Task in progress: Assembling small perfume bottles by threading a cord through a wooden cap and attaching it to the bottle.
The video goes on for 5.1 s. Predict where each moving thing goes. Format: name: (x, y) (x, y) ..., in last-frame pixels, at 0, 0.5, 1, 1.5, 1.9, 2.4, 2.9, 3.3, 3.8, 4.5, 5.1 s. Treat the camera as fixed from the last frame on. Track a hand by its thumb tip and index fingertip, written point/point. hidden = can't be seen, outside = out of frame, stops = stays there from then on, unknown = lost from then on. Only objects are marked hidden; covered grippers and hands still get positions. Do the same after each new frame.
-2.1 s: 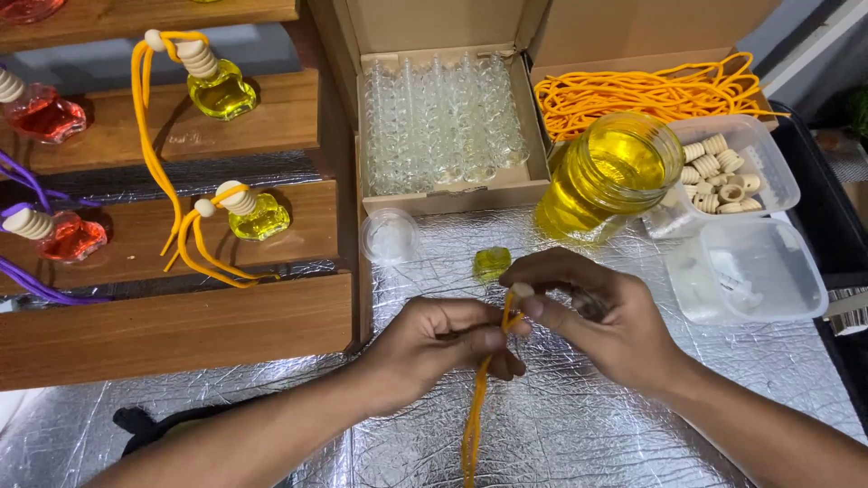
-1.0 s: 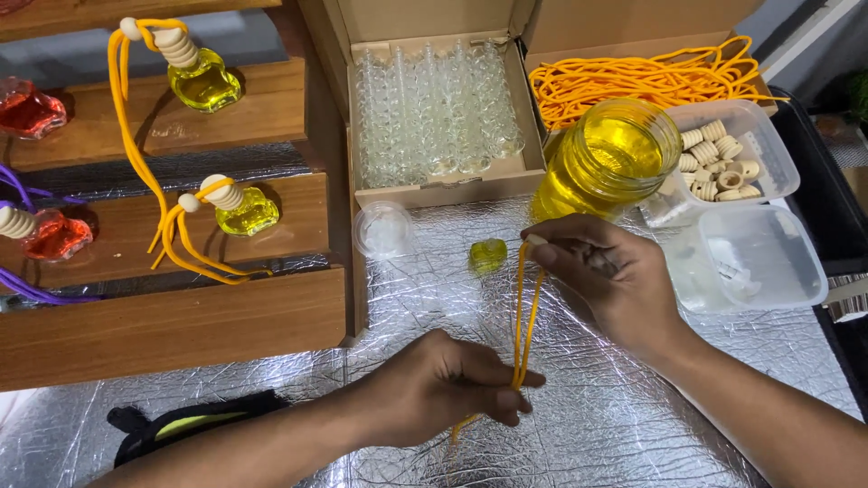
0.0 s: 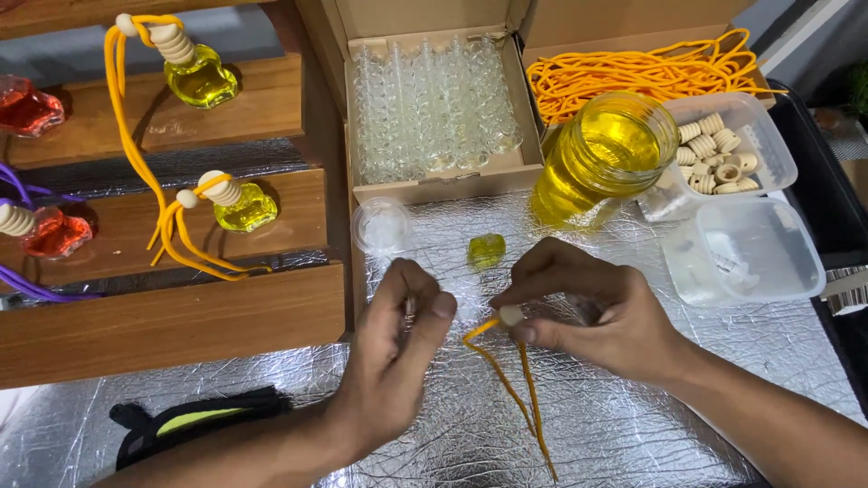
ribbed wooden cap: (510, 316) (503, 300) (504, 295) (513, 280) (518, 258) (535, 228) (532, 229) (492, 299) (492, 299) (495, 297) (497, 320)
orange cord: (528, 380) (503, 385) (487, 382) (482, 375) (521, 355) (534, 343) (531, 349) (542, 346) (548, 348) (546, 348) (509, 376)
left hand: (442, 298)/(438, 316) (497, 332)/(520, 339) (501, 328)/(517, 330) (507, 339)/(519, 354) (531, 395)/(532, 412) (533, 449)/(531, 456) (529, 459)/(526, 463) (478, 317)/(484, 323) (473, 311)/(480, 298) (465, 300)/(481, 278) (466, 325)/(515, 324)
right hand: (522, 333)/(500, 300) (510, 313)/(497, 285) (516, 300)/(500, 286) (519, 289)/(508, 271) (525, 262)/(516, 249) (540, 234)/(532, 223) (537, 234)/(530, 220) (497, 305)/(489, 301) (497, 302)/(484, 294) (501, 299)/(492, 296) (511, 325)/(488, 306)

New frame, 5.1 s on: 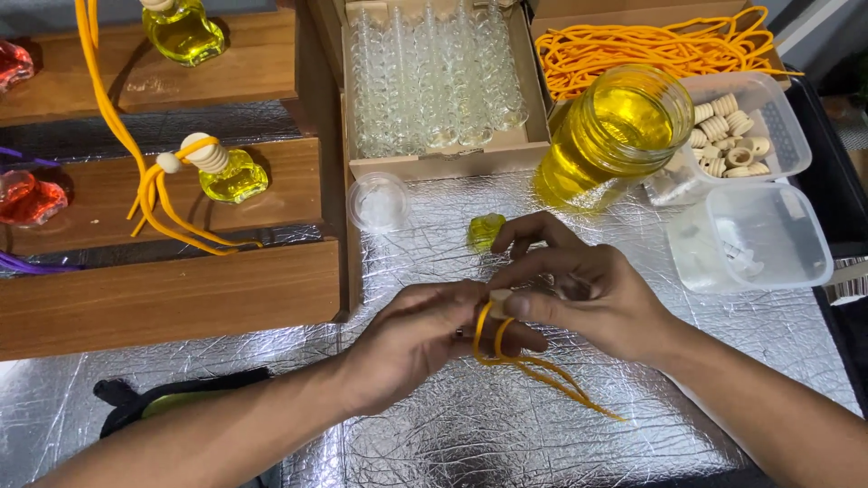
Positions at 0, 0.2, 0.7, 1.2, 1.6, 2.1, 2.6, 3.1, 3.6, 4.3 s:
ribbed wooden cap: (500, 301) (502, 308) (527, 244) (528, 217) (510, 229) (506, 229) (498, 264) (498, 269) stops
orange cord: (513, 359) (509, 376) (523, 338) (525, 329) (525, 348) (521, 353) (535, 340) stops
left hand: (470, 305)/(520, 306) (493, 331)/(516, 335) (519, 407)/(527, 405) (521, 420)/(526, 410) (532, 452)/(519, 458) (534, 454)/(523, 462) (488, 315)/(498, 290) (478, 295)/(489, 276) (475, 296)/(490, 269) (464, 288)/(472, 255)
right hand: (515, 307)/(492, 287) (517, 312)/(489, 294) (533, 253)/(526, 237) (532, 228)/(527, 216) (514, 236)/(507, 224) (508, 237)/(499, 223) (503, 266)/(495, 254) (501, 272)/(493, 265) (504, 272)/(493, 266) (505, 279)/(489, 264)

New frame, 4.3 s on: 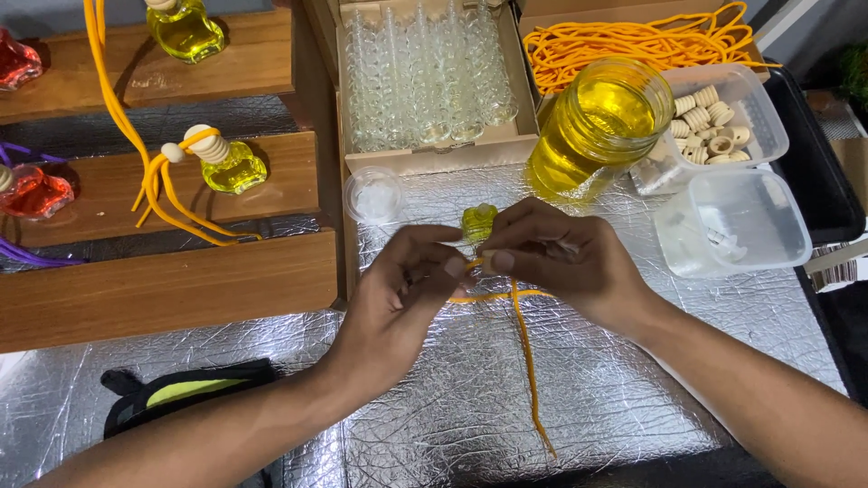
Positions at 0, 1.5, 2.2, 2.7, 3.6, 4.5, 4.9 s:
ribbed wooden cap: (490, 260) (513, 226) (512, 224) (513, 224) (518, 229) (506, 229) (505, 229)
orange cord: (519, 319) (522, 339) stops
left hand: (455, 271)/(463, 240) (523, 448)/(521, 454) (521, 459)/(514, 468) (523, 460)/(512, 468) (514, 457)/(483, 480) (526, 461)/(497, 486) (525, 455)/(487, 479)
right hand: (496, 264)/(480, 250) (521, 229)/(510, 224) (520, 225)/(512, 222) (522, 227)/(512, 219) (530, 230)/(517, 221) (518, 228)/(503, 226) (513, 229)/(500, 223)

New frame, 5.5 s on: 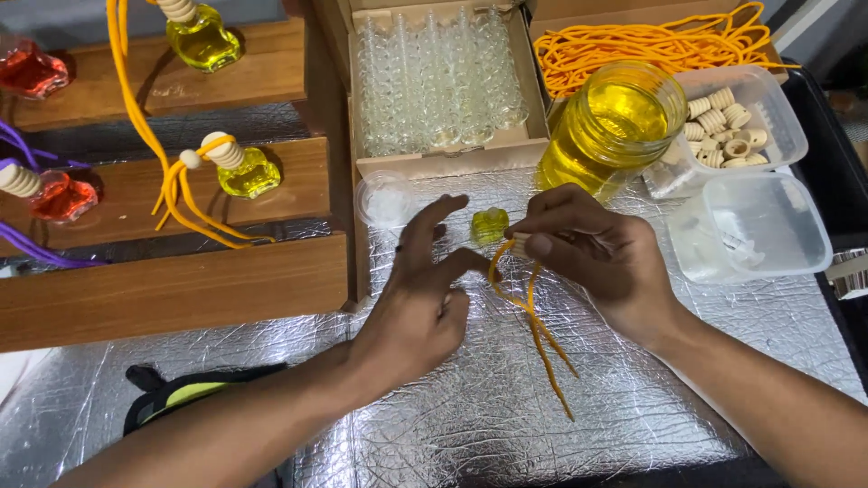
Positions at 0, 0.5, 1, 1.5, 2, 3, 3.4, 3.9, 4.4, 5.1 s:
ribbed wooden cap: (522, 243) (523, 235) (551, 209) (505, 259) (508, 253) (500, 258) stops
orange cord: (530, 312) (541, 318) (543, 285) (533, 320) (529, 309) (524, 312) (528, 312) stops
small yellow perfume bottle: (488, 224) (483, 224) (483, 240) (494, 274) (481, 268) (485, 276) (487, 274) (491, 279) (492, 285) (488, 277)
left hand: (448, 296)/(493, 275) (498, 285)/(496, 240) (486, 261)/(478, 253) (499, 295)/(485, 280) (481, 278)/(465, 253) (475, 275)/(474, 272) (478, 286)/(489, 269) (489, 300)/(502, 270) (501, 312)/(503, 273) (487, 289)/(509, 255)
right hand: (530, 248)/(518, 233) (527, 239)/(521, 227) (550, 221)/(552, 196) (511, 264)/(499, 248) (517, 263)/(503, 240) (513, 273)/(496, 239) (515, 269)/(494, 238) (513, 271)/(501, 245) (509, 267)/(491, 240) (523, 263)/(491, 239)

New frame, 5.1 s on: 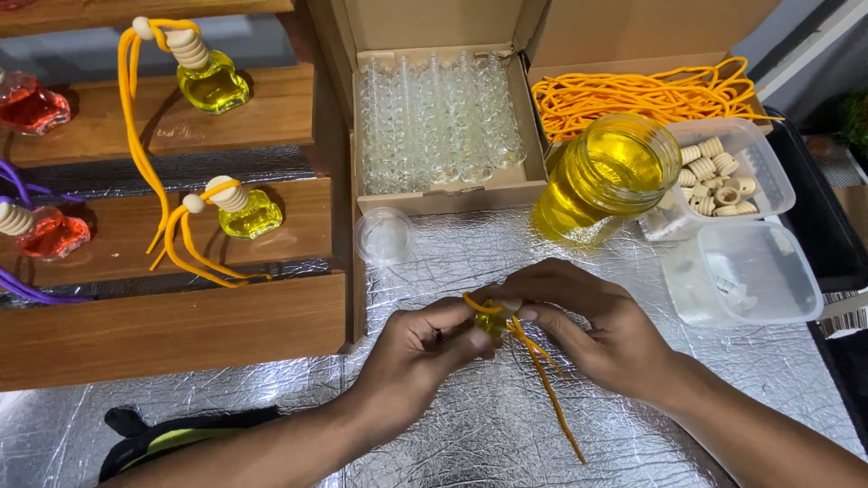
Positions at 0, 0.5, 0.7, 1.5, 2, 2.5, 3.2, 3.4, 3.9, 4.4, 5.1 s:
ribbed wooden cap: (507, 306) (507, 305) (506, 302) (509, 299) (509, 303) (509, 309) (510, 305) (510, 306) (508, 306) (511, 311) (511, 324)
orange cord: (536, 359) (535, 359) (534, 359) (535, 364) (538, 366) (538, 369) (538, 371) (538, 370) (539, 371) (543, 375) (545, 397)
small yellow perfume bottle: (490, 321) (483, 322) (486, 320) (490, 319) (483, 319) (488, 325) (490, 322) (486, 323) (478, 317) (490, 328) (504, 352)
left hand: (491, 336)/(511, 299) (494, 345)/(489, 314) (468, 313)/(488, 309) (481, 330)/(479, 307) (487, 334)/(481, 317) (498, 354)/(496, 316) (484, 331)/(489, 304) (494, 346)/(500, 312) (489, 338)/(476, 301) (482, 330)/(512, 318) (501, 364)/(529, 338)
right hand: (527, 311)/(495, 285) (519, 317)/(505, 287) (518, 316)/(506, 285) (521, 312)/(507, 282) (523, 316)/(509, 285) (522, 320)/(508, 289) (524, 316)/(510, 287) (526, 319)/(511, 286) (523, 319)/(513, 290) (525, 322)/(511, 288) (516, 340)/(500, 315)

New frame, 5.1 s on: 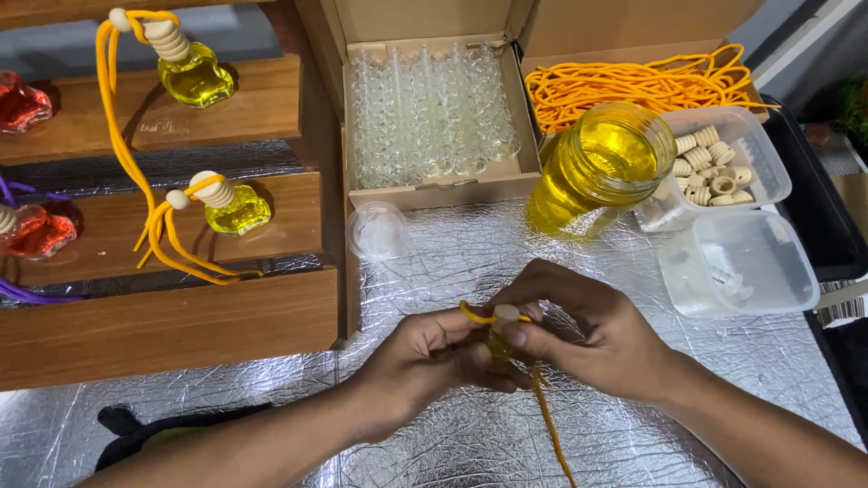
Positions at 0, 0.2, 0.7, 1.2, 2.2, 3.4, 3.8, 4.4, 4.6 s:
ribbed wooden cap: (506, 317) (507, 328) (503, 334) (505, 348) (497, 356) (495, 289) (503, 278) stops
orange cord: (540, 390) (546, 390) (558, 395) (532, 403) (534, 404) (542, 374) (542, 363) (546, 340) (483, 337)
small yellow perfume bottle: (499, 346) (502, 356) (494, 361) (491, 370) (482, 371) (485, 297) (492, 288) (500, 290) (500, 290)
left hand: (496, 358)/(525, 331) (496, 364)/(531, 348) (511, 395)/(519, 342) (520, 396)/(500, 365) (529, 420)/(497, 357) (480, 330)/(459, 252) (486, 355)/(472, 360) (470, 350)/(490, 318) (455, 338)/(462, 292)
right hand: (510, 333)/(495, 308) (508, 346)/(483, 320) (499, 355)/(487, 334) (499, 366)/(490, 347) (496, 362)/(481, 353) (497, 309)/(492, 278) (497, 299)/(500, 271) (557, 285)/(550, 270) (513, 358)/(513, 346)

